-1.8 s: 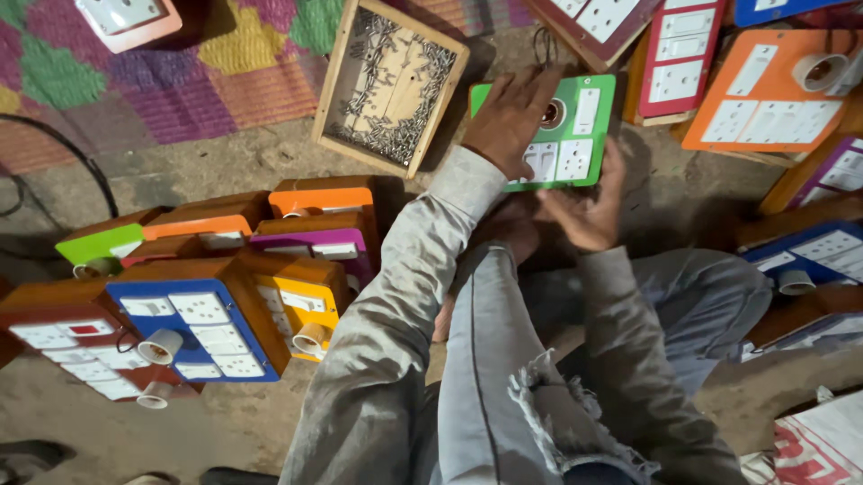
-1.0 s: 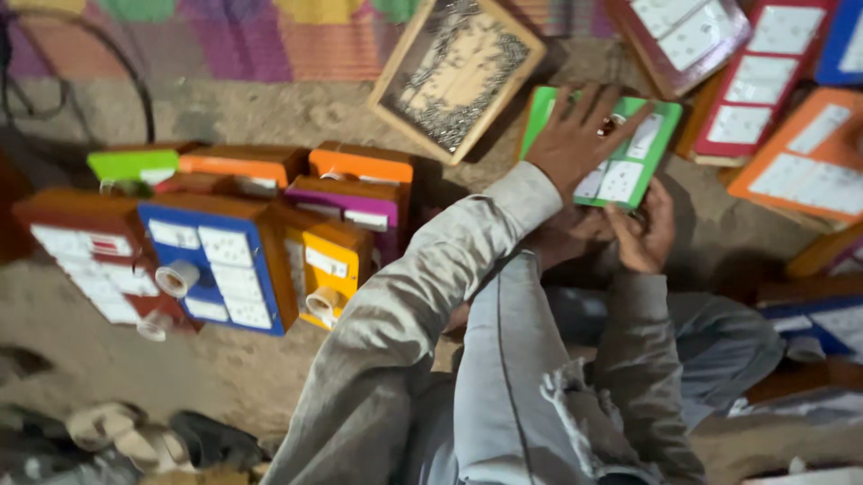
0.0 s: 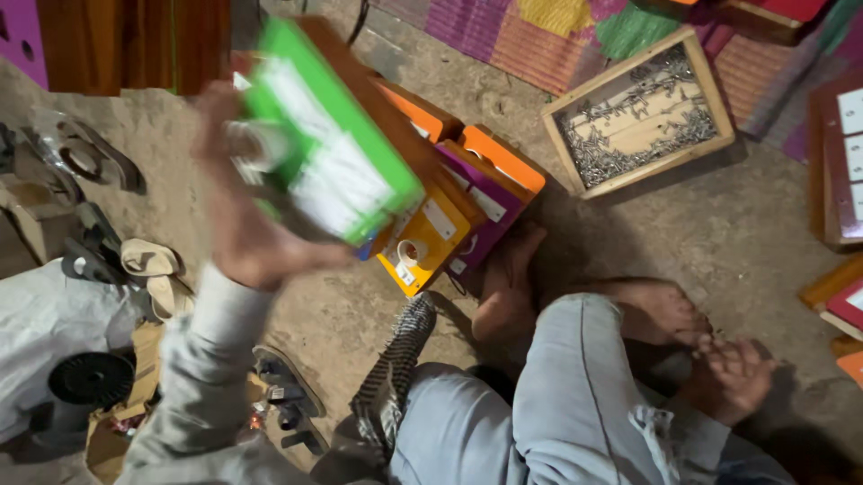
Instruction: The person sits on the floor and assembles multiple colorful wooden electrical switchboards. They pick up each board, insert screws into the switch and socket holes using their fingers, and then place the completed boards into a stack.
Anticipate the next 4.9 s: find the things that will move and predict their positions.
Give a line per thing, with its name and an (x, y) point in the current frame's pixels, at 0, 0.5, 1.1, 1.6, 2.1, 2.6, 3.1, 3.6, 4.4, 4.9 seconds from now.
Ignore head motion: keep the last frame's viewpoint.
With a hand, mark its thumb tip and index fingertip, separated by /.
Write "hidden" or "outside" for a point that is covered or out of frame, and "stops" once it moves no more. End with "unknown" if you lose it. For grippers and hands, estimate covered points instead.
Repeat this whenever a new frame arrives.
green switchboard with bulb holder: (328, 135) (229, 127) (257, 127) (276, 119) stops
small pinkish-red switchboard: (843, 299) (843, 299) (843, 299) (843, 299) outside outside (765, 272) (749, 247) stops
left hand: (354, 259)/(215, 103) (269, 172)/(180, 109) (288, 141)/(239, 89) (550, 233)/(538, 192) (825, 266)/(835, 226) (767, 256)/(773, 223) (695, 273)/(733, 199) (675, 247)/(704, 181) (675, 226)/(713, 188) (675, 222)/(713, 188)
right hand: (787, 341)/(737, 317) (789, 354)/(740, 323) (767, 363)/(740, 344) (862, 320)/outside outside (811, 297)/outside (763, 303)/(815, 272) (726, 272)/(853, 251) (732, 274)/(837, 255) (733, 282)/(834, 256)

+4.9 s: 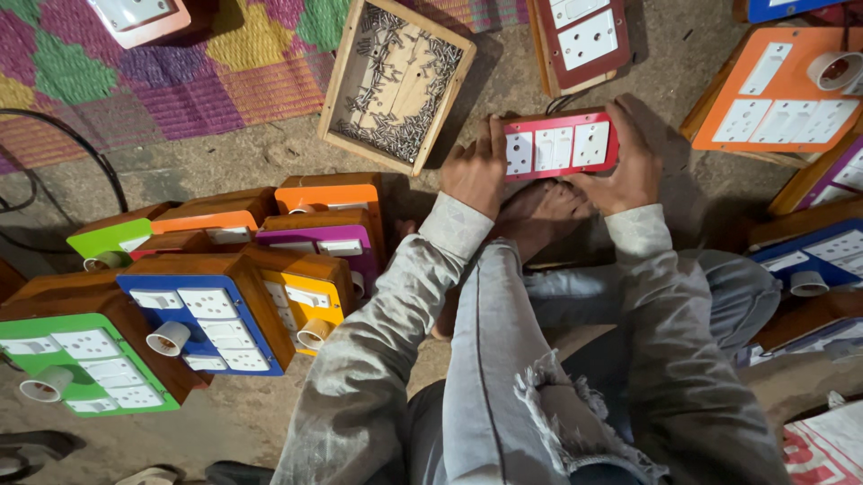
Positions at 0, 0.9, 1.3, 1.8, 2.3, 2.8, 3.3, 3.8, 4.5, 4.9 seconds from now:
small pinkish-red switchboard: (553, 148) (549, 148) (547, 148) (545, 147) (542, 150) (551, 155) (545, 157) (574, 209) (610, 276) (539, 196)
left hand: (489, 159)/(490, 115) (491, 162)/(488, 115) (491, 161)/(487, 115) (491, 163)/(488, 115) (491, 164)/(487, 115) (493, 155)/(495, 119) (512, 166)/(504, 145) (755, 428)/(748, 415) (584, 270)/(569, 266) (489, 185)/(493, 135)
right hand: (567, 172)/(613, 101) (558, 174)/(612, 98) (559, 177)/(610, 100) (562, 176)/(607, 101) (564, 177)/(608, 104) (457, 133)/(459, 109) (431, 83)/(431, 83) (760, 375)/(770, 376) (626, 294)/(630, 291) (553, 181)/(559, 176)

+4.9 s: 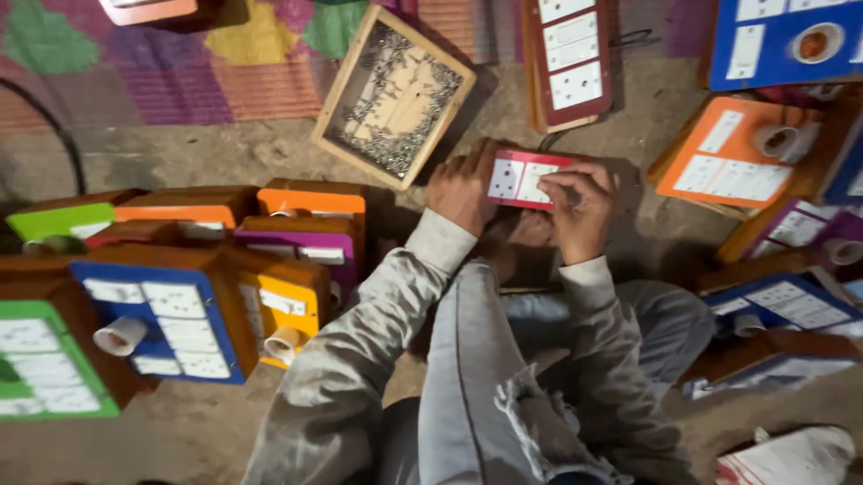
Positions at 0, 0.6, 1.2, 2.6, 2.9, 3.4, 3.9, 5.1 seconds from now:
small pinkish-red switchboard: (537, 182) (528, 173) (529, 172) (537, 173) (536, 174) (541, 171) stops
left hand: (483, 179)/(493, 132) (482, 168)/(488, 130) (478, 172)/(490, 130) (494, 149)/(491, 124) (487, 139)/(485, 119) (486, 140)/(476, 115) (524, 205)/(530, 135) (533, 193)/(551, 136)
right hand: (542, 180)/(548, 176) (511, 147)/(517, 143) (514, 143)/(519, 139) (402, 139)/(402, 141) (391, 140)/(396, 139) (404, 130)/(388, 114) (577, 153)/(575, 143) (582, 141)/(588, 138)

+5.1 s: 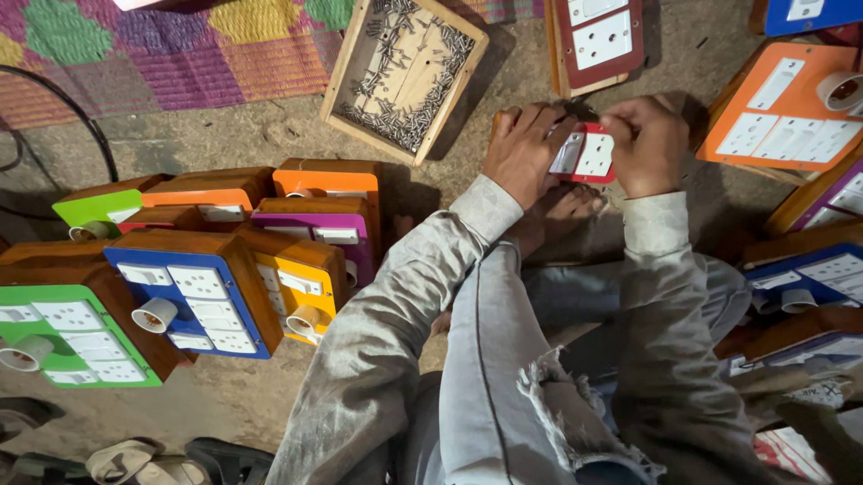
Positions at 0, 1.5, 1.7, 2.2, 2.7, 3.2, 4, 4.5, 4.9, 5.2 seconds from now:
small pinkish-red switchboard: (564, 151) (562, 154) (562, 154) (560, 155) (561, 156) (560, 157) (561, 157) (558, 163) (314, 292) (260, 370)
left hand: (553, 179)/(572, 117) (550, 179)/(570, 119) (548, 179)/(570, 120) (546, 181)/(571, 122) (548, 181)/(571, 121) (547, 182)/(568, 122) (549, 178)/(569, 122) (543, 188)/(554, 131) (335, 304)/(296, 268) (284, 371)/(238, 349)
right hand: (608, 119)/(615, 116) (592, 106)/(599, 100) (594, 108)/(601, 104) (594, 110)/(606, 109) (598, 111)/(607, 111) (607, 110)/(611, 108) (599, 136)/(607, 132) (584, 139)/(588, 130) (299, 257)/(294, 245) (247, 342)/(242, 328)

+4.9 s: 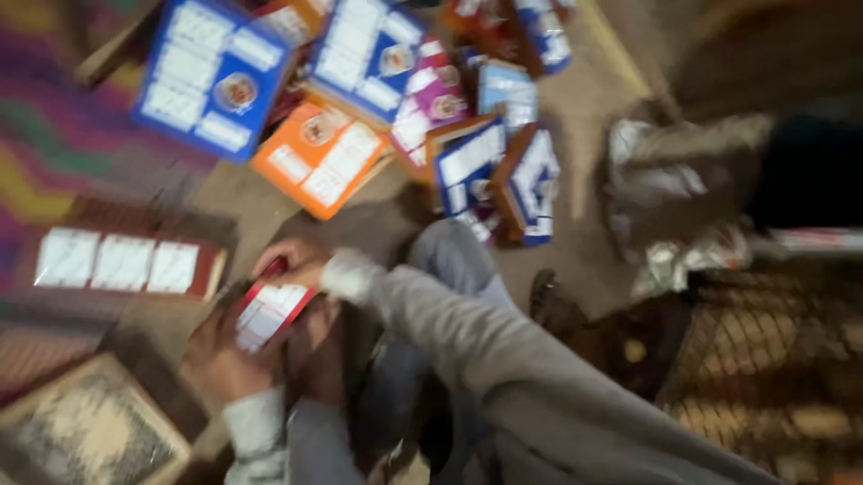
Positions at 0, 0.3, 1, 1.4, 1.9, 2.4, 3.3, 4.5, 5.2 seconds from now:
small pinkish-red switchboard: (266, 319) (218, 408) (292, 384) (467, 258) (492, 203) (483, 195) (488, 188) stops
left hand: (288, 329)/(245, 298) (244, 406)/(193, 388) (314, 396)/(270, 365) (460, 274)/(467, 232) (482, 196)/(480, 169) (481, 183)/(483, 159) (480, 204)/(485, 158) (480, 217)/(486, 157) (481, 211)/(488, 155)
right hand: (250, 289)/(245, 277) (203, 380)/(198, 368) (275, 354)/(278, 342) (493, 246)/(489, 227) (375, 191)/(363, 176) (342, 185)/(340, 183) (465, 234)/(470, 224) (506, 217)/(514, 211) (507, 217)/(511, 218)

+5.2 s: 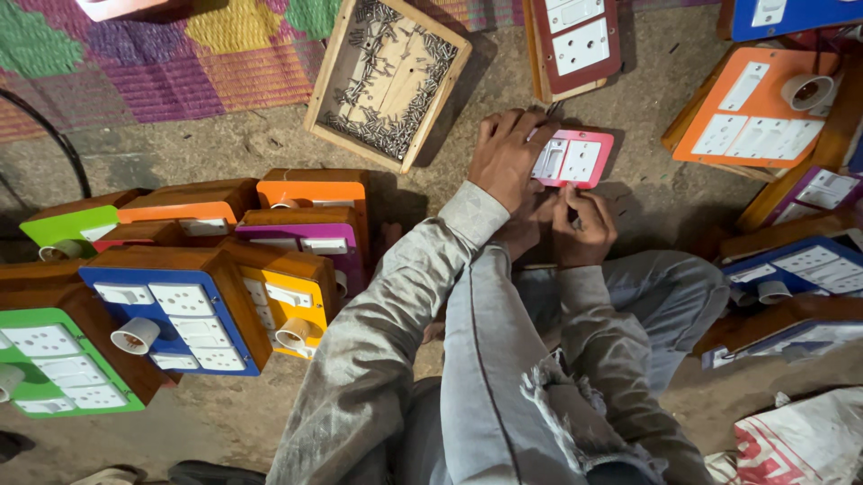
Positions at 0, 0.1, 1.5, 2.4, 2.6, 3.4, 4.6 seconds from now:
left hand: (540, 181)/(557, 121) (539, 182)/(557, 121) (539, 184)/(556, 121) (537, 182)/(556, 119) (538, 184)/(554, 123) (540, 184)/(555, 124) (398, 80)/(388, 74)
right hand: (563, 189)/(568, 190) (564, 188)/(568, 190) (567, 185)/(576, 186) (573, 183)/(566, 187) (572, 183)/(575, 188) (567, 187)/(573, 186) (589, 182)/(586, 187)

